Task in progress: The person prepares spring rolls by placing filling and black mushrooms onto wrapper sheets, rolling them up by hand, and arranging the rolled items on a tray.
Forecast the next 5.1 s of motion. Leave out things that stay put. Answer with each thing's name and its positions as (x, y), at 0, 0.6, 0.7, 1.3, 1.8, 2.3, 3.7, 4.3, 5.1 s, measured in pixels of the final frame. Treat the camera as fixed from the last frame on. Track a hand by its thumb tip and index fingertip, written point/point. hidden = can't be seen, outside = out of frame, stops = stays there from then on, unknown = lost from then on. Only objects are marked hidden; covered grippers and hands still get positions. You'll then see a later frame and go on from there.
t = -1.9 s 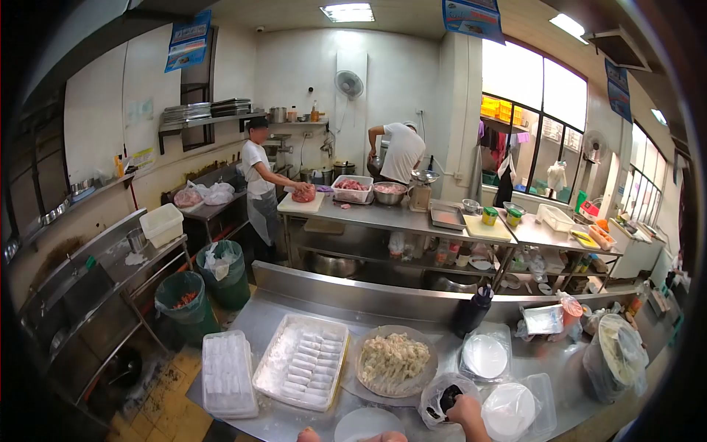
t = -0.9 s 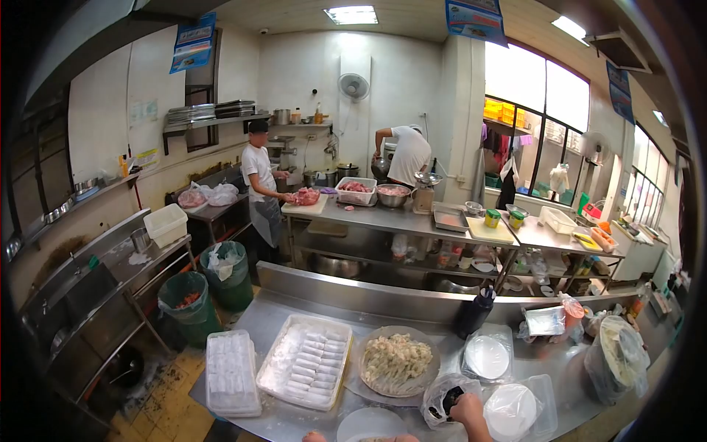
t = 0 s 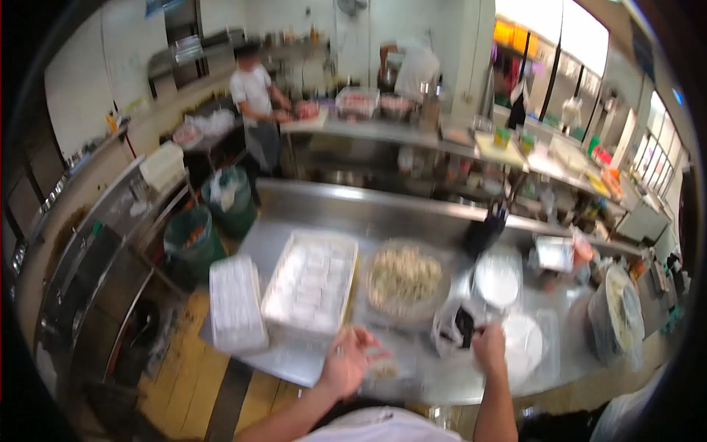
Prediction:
white spring roll wrapper: (389, 357) (389, 357) (389, 357) (389, 357) (389, 357) (382, 355) (387, 356) (386, 373) (388, 367)
black mushroom piece: (477, 330) (396, 356) (386, 361) (380, 368) (384, 370) (384, 370) hidden hidden hidden
left hand: (338, 334)/(360, 337) (359, 358)/(353, 357) (359, 367)/(356, 357) (356, 371)/(355, 362) (354, 362)/(347, 354) (357, 365)/(351, 365) (382, 386)/(385, 360) (376, 397)/(382, 382) (383, 374)/(384, 367)
right hand: (477, 335)/(477, 332) (394, 361)/(391, 352) (384, 367)/(383, 358) (385, 368)/(384, 365) (410, 363)/(415, 358) (404, 376)/(407, 378) (392, 381)/(391, 375) (390, 395)/(389, 384) (389, 387)/(389, 379)

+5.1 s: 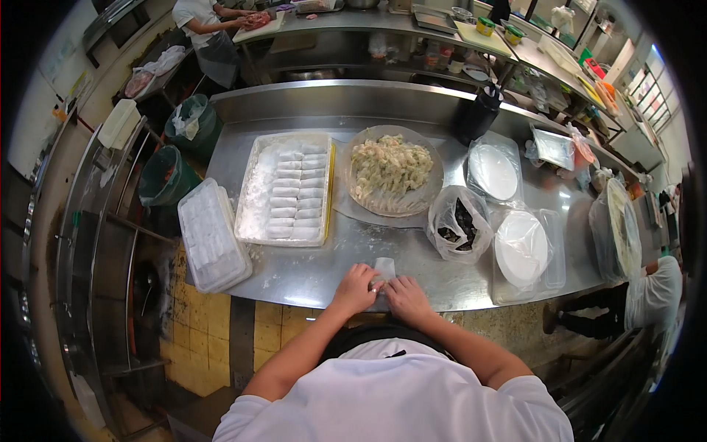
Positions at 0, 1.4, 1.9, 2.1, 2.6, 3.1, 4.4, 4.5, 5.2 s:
white spring roll wrapper: (383, 275) (387, 272) (386, 272) (386, 272) (385, 273) (378, 268) (284, 142) (289, 146) (290, 145)
left hand: (380, 285)/(379, 276) (382, 282)/(384, 267) (382, 283)/(383, 268) (382, 283)/(383, 268) (383, 283)/(383, 269) (380, 271)/(381, 259) (329, 276)/(318, 260) stops
right hand: (388, 299)/(387, 289) (377, 236)/(389, 214) (375, 229)/(368, 210) (394, 255)/(379, 226) (411, 273)/(395, 258) (387, 276)/(385, 264) (290, 145)/(286, 137) (296, 148)/(291, 144) (302, 169)/(298, 159)

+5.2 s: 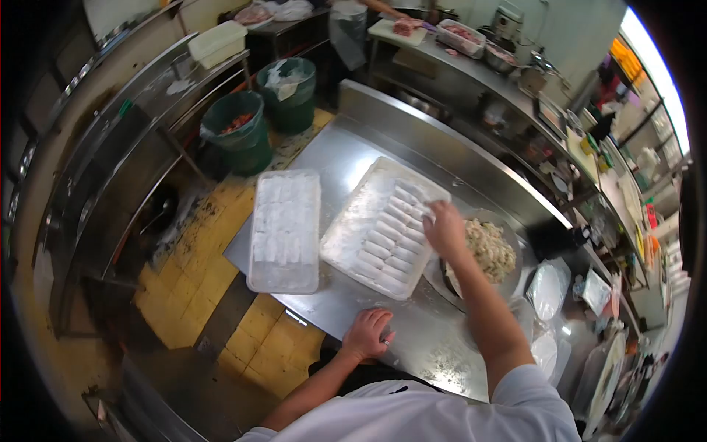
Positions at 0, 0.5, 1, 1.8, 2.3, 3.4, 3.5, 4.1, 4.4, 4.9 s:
white spring roll wrapper: hidden hidden (541, 366) (527, 379) (523, 387) (420, 338) (419, 339) (422, 333) stops
left hand: (390, 332)/(389, 314) (397, 338)/(400, 322) (468, 377)/(480, 364) (502, 385)/(497, 382) (532, 361)/(530, 371) (392, 354)/(405, 351) (388, 357)/(398, 352) (403, 350)/(408, 345) (401, 348)/(406, 343) (402, 348)/(407, 338)
right hand: (424, 225)/(424, 213) (482, 377)/(486, 369) (518, 387)/(524, 382) (511, 394)/(515, 401) (508, 409)/(513, 411) (433, 372)/(435, 367) (430, 371)/(432, 369) (420, 373)/(426, 356) (447, 364)/(461, 346) (457, 256)/(456, 249)

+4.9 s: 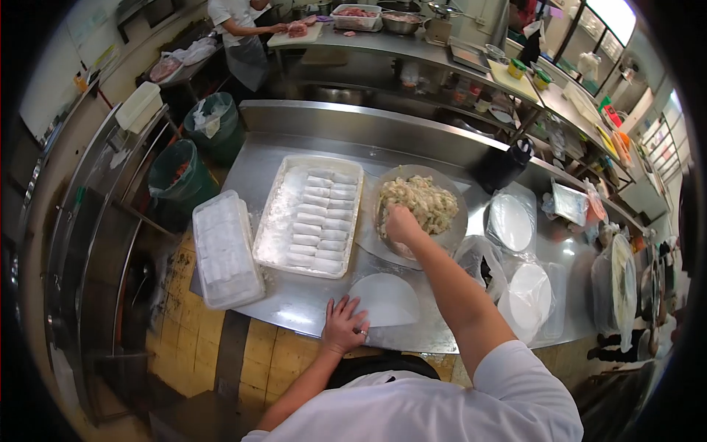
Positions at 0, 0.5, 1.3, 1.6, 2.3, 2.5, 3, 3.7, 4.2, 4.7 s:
portion of pale filling: (390, 230) (385, 230) (398, 279) (376, 317) (379, 317) (379, 317) (381, 315) (380, 315) (395, 320) (395, 320)
right hand: (389, 219)/(387, 213) (383, 226)/(381, 223) (394, 292)/(392, 279) (377, 328)/(373, 313) (385, 320)/(385, 318) (386, 322)/(386, 318) (392, 326)/(392, 319) (399, 318)/(395, 316) (479, 302)/(477, 297) (476, 287)/(473, 275)

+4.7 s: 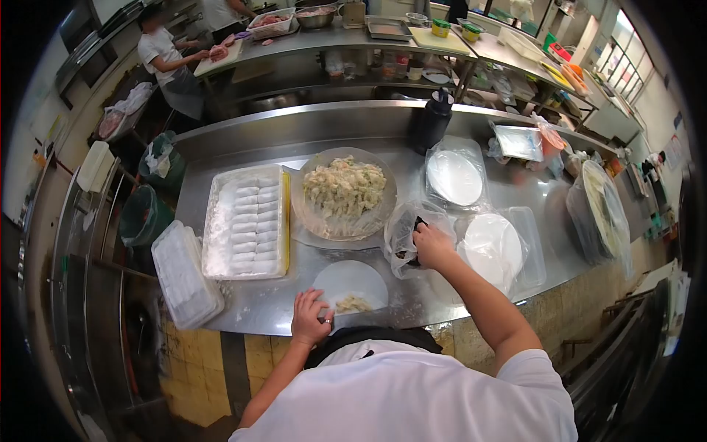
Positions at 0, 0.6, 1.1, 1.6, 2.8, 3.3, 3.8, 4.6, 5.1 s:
black mushroom piece: hidden hidden hidden (431, 247) (356, 302) stops
left hand: (331, 313)/(326, 307) (331, 312)/(326, 307) (330, 313)/(326, 308) (329, 313)/(325, 307) (329, 313)/(325, 307) (329, 313)/(326, 307) (330, 313)/(326, 308) (348, 292)/(341, 286) (372, 251)/(368, 252)
right hand: (422, 253)/(417, 241) (438, 246)/(438, 242) (421, 243)/(424, 245) (422, 248)/(424, 242) (362, 306)/(359, 299) (367, 306)/(363, 298) (419, 285)/(417, 278) (414, 245)/(414, 247) (416, 236)/(408, 232)

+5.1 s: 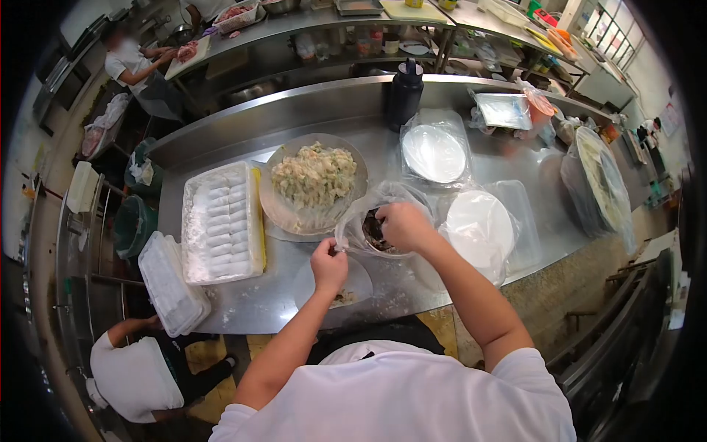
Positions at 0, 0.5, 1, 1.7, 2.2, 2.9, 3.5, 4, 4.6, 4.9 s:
white spring roll wrapper: (345, 283) (345, 283) (345, 283) (345, 283) (345, 283) (335, 281) (333, 281) (331, 280) (331, 282) (333, 295)
black mushroom piece: hidden hidden hidden (354, 277) (330, 299) (339, 296) (332, 298) hidden hidden hidden
left hand: (344, 242)/(341, 244) (352, 237)/(354, 242) (346, 239)/(348, 240) (306, 299)/(302, 290) (307, 312)/(303, 301) (302, 298)/(297, 300) (312, 314)/(308, 313) (327, 313)/(326, 304) (322, 314)/(318, 291) (326, 331)/(324, 300)
right hand: (388, 224)/(380, 220) (391, 202)/(390, 194) (371, 223)/(377, 219) (352, 283)/(353, 277) (331, 302)/(332, 300) (356, 287)/(360, 286) (351, 302)/(356, 301) (335, 307)/(333, 301) (333, 311)/(331, 303) (344, 322)/(335, 301)

